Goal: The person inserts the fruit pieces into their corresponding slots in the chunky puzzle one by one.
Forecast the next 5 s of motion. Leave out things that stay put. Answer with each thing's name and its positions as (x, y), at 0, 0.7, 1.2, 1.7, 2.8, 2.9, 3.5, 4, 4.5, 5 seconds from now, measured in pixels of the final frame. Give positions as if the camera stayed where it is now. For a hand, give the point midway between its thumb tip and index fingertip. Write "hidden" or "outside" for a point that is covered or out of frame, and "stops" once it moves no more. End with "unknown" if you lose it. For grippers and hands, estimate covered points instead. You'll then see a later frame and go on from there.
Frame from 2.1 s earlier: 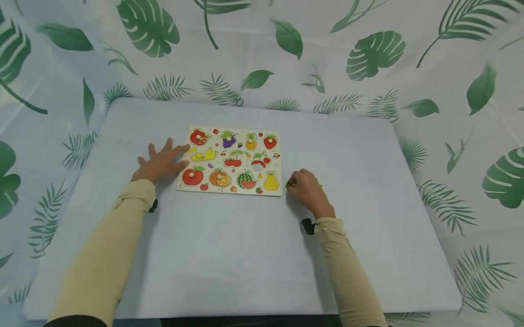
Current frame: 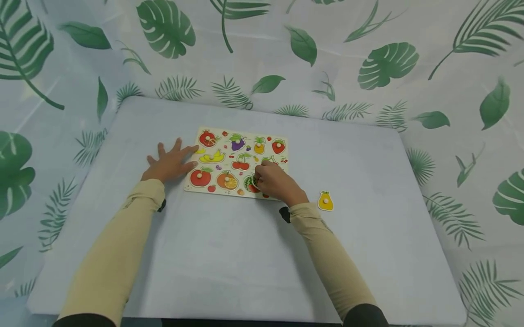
right hand: (267, 180) (257, 183) (257, 186) (257, 186) (284, 176) (293, 177) (327, 187) (333, 199) stops

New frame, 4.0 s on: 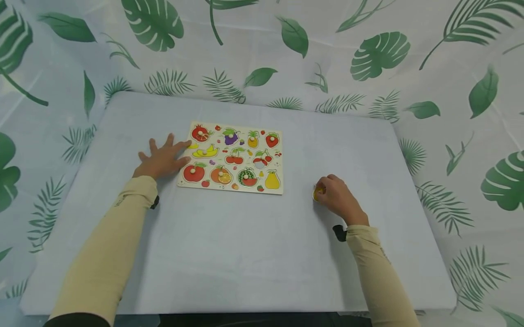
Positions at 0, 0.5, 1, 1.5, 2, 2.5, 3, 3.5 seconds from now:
yellow pear puzzle piece: (318, 193) (314, 191) (311, 189) (294, 181) (278, 179) (269, 180) stops
right hand: (326, 192) (326, 192) (323, 190) (304, 182) (288, 181) (279, 181) stops

